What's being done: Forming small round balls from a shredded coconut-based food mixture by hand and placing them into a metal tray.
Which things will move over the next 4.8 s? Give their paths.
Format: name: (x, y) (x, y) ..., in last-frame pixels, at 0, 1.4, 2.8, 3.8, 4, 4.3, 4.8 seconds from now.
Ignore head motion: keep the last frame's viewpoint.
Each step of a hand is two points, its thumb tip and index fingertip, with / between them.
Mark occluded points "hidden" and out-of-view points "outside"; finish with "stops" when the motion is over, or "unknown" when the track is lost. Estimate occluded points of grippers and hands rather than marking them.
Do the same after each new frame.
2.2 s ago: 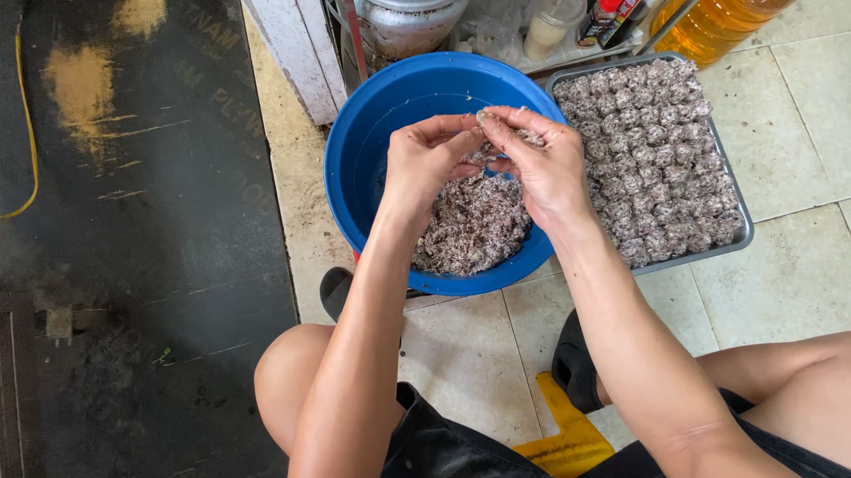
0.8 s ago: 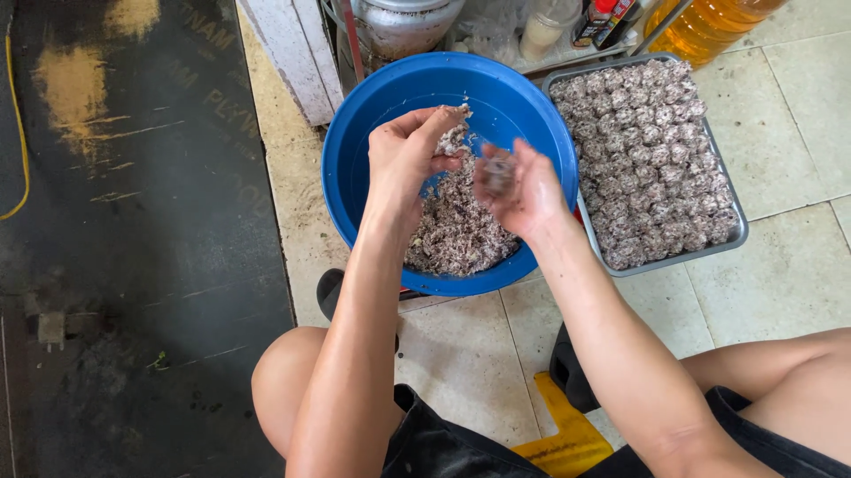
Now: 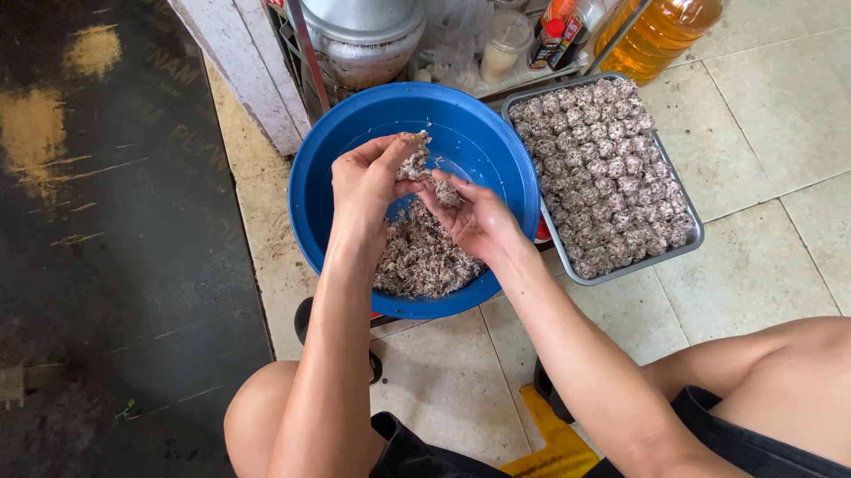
shredded coconut ball: (447, 194) (658, 152) (644, 143) stops
handful of shredded coconut mixture: (414, 162) (438, 165) (361, 174) (358, 167) (359, 165) (368, 170) (374, 173)
clump of shredded coconut mixture: hidden hidden hidden (448, 222) (446, 219) (465, 192) (440, 177)
left hand: (407, 138)/(415, 137) (434, 139)/(443, 142) (361, 127)/(367, 138) (350, 119)/(365, 130) (352, 119)/(367, 133) (360, 127)/(381, 138) (396, 139)/(405, 152)
right hand: (456, 173)/(435, 174) (667, 119)/(651, 143) (422, 179)/(432, 177) (468, 248)/(444, 228) (470, 238)/(434, 225) (479, 221)/(458, 208) (452, 223)/(435, 179)

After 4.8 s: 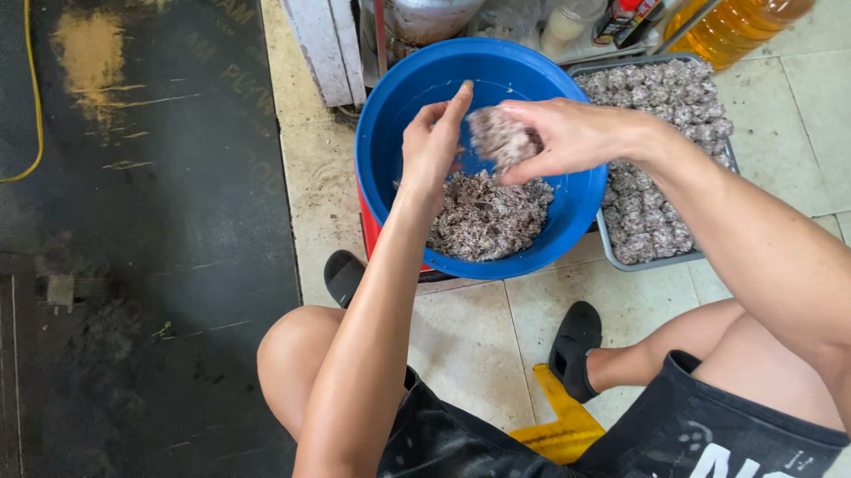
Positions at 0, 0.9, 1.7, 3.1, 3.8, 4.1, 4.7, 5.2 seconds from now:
handful of shredded coconut mixture: (439, 122) (448, 128) (472, 140) (511, 169) (504, 160) (499, 154) (464, 144) (452, 131)
shredded coconut ball: hidden hidden hidden hidden hidden (549, 88) (516, 159) (512, 139)
left hand: (464, 90)/(467, 108) (417, 64)/(452, 84) (448, 92)/(487, 104) (487, 119)/(524, 133) (492, 106)/(518, 125) (495, 95)/(513, 105) (453, 95)/(474, 105) (435, 87)/(454, 90)
right hand: (508, 185)/(495, 139) (509, 185)/(508, 158) (544, 108)/(532, 115) (496, 118)/(511, 123) (500, 102)/(509, 117) (530, 91)/(514, 90) (513, 121)/(500, 134) (527, 109)/(506, 110)

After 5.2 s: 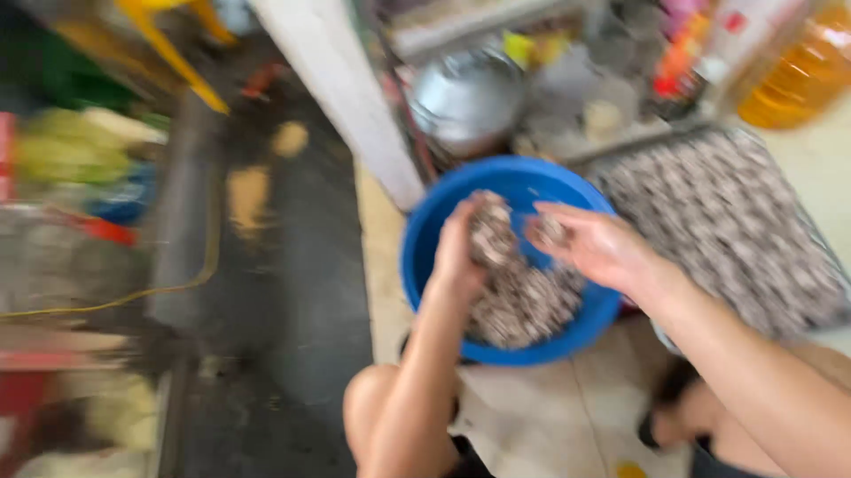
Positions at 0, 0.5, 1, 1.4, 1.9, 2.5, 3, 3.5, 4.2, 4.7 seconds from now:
handful of shredded coconut mixture: (491, 231) (507, 234) (509, 238) (517, 243) (522, 233) (535, 246) (522, 242) (522, 238) (525, 231) (532, 235)
shredded coconut ball: (549, 232) (568, 231) (587, 231) (579, 240) (594, 231) (579, 223) (602, 219) (598, 246) (631, 239) (789, 270)
left hand: (473, 198)/(490, 198) (497, 193)/(518, 201) (502, 199)/(521, 206) (514, 199)/(532, 205) (510, 184)/(541, 199) (528, 204)/(552, 224) (510, 198)/(536, 216) (511, 191)/(537, 206) (517, 184)/(539, 196) (527, 188)/(551, 198)
right hand: (559, 206)/(542, 207) (577, 199)/(589, 238) (606, 199)/(586, 220) (592, 207)/(566, 227) (610, 182)/(589, 219) (546, 227)/(539, 214) (596, 190)/(581, 183) (584, 203)/(593, 229) (657, 209)/(629, 216) (799, 242)/(785, 252)

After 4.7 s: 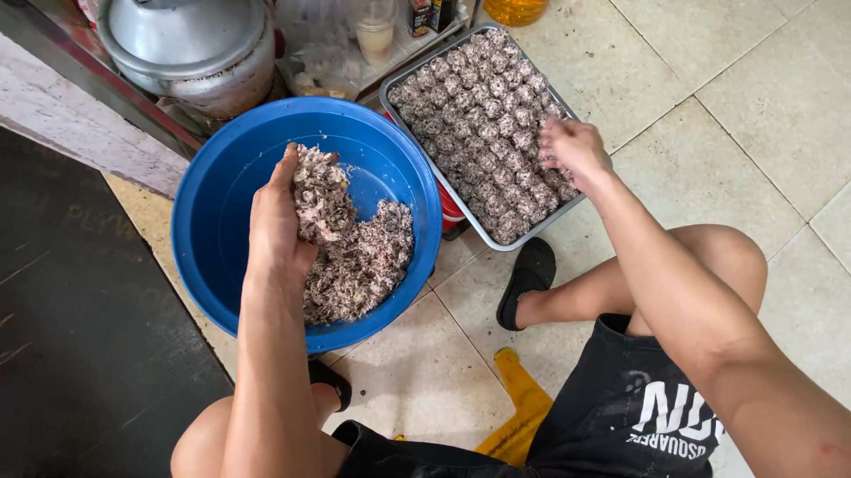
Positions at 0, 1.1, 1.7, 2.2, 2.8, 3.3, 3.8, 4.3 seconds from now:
handful of shredded coconut mixture: (320, 197) (343, 223) (312, 224) (304, 218) (293, 215) (261, 211) stops
shredded coconut ball: hidden (349, 179) (330, 153) (324, 153) (377, 173) (357, 196) (335, 211) (336, 215)
left hand: (288, 146)/(324, 149) (312, 164)/(358, 175) (299, 173)/(324, 167) (298, 173)/(301, 165) (282, 167)/(284, 172) (240, 161)/(252, 161) stops
right hand: (551, 120)/(545, 132) (309, 179)/(337, 187) (330, 177)/(320, 165) (330, 172)/(315, 163) (359, 122)/(366, 158) (349, 162)/(341, 183) (338, 180)/(315, 193) (330, 168)/(314, 198)

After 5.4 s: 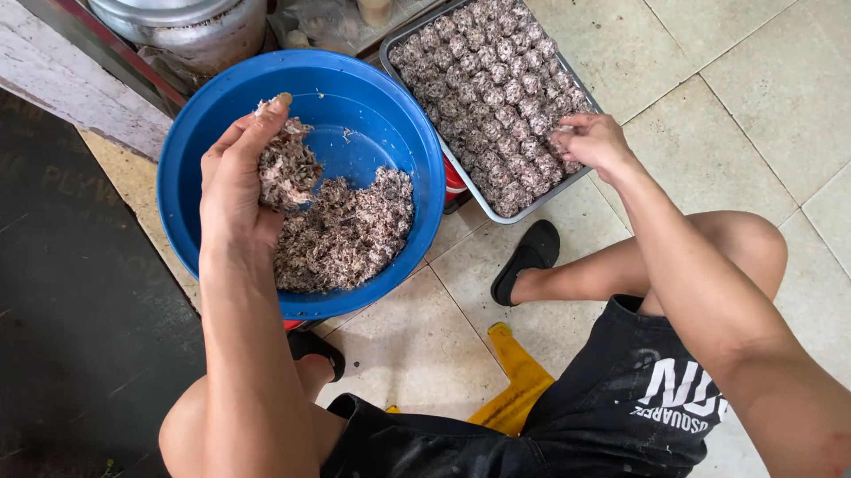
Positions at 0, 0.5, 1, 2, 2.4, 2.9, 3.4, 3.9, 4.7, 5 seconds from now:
handful of shredded coconut mixture: (287, 166) (293, 150) (288, 156) (279, 157) (269, 153) (251, 149) (246, 151) (240, 153) (281, 146) (282, 152)
shredded coconut ball: hidden hidden (305, 130) (353, 127) (350, 140) (348, 151) (354, 165) (360, 180) (560, 80) (549, 79)
left hand: (278, 102)/(283, 113) (222, 97)/(285, 112) (219, 109)/(263, 119) (244, 114)/(267, 119) (224, 110)/(240, 107) (188, 135)/(242, 118) (192, 125)/(233, 124) (193, 121)/(229, 123) (244, 105)/(275, 108) (247, 113)/(280, 115)
right hand: (557, 135)/(558, 122) (494, 105)/(492, 100) (258, 115)/(296, 133) (353, 67)/(333, 99) (347, 120)/(340, 118) (349, 123)/(337, 135) (344, 118)/(367, 156) (346, 126)/(358, 160) (559, 52)/(554, 58) (544, 79)/(550, 66)

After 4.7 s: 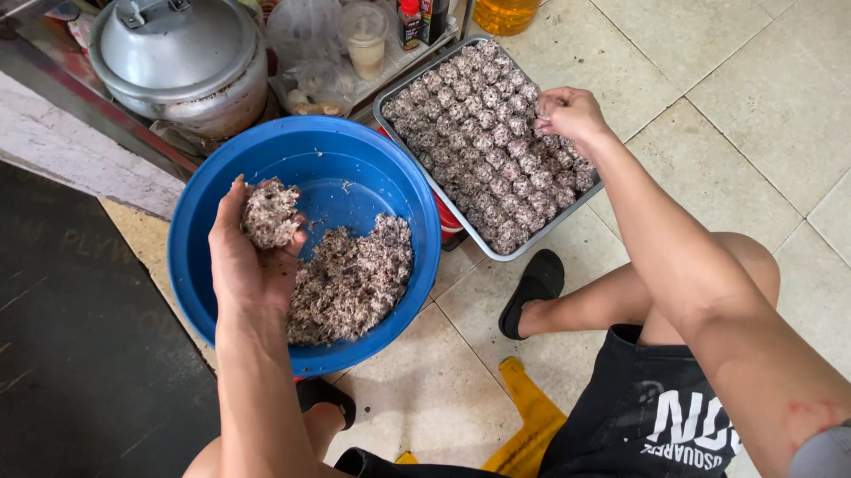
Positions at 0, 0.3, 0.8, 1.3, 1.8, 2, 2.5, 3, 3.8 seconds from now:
handful of shredded coconut mixture: (271, 214) (273, 219) (299, 238) (295, 238) (292, 239) (283, 239) (302, 248) (300, 250) (273, 246)
shredded coconut ball: hidden hidden hidden (288, 226) (297, 195) (353, 187) (358, 194) (312, 184) (371, 205)
left hand: (234, 180)/(264, 179) (237, 186)/(269, 184) (220, 189)/(287, 185) (242, 197)/(306, 198) (225, 192)/(293, 200) (207, 193)/(280, 197) (298, 208)/(299, 211) (291, 210)/(302, 199) (259, 204)/(278, 198)
right hand: (541, 94)/(537, 100) (530, 118)/(535, 106) (397, 141)/(387, 131) (240, 225)/(272, 225) (285, 174)/(279, 176) (339, 138)/(334, 169) (343, 141)/(355, 181) (309, 185)/(295, 162) (358, 155)/(367, 191)

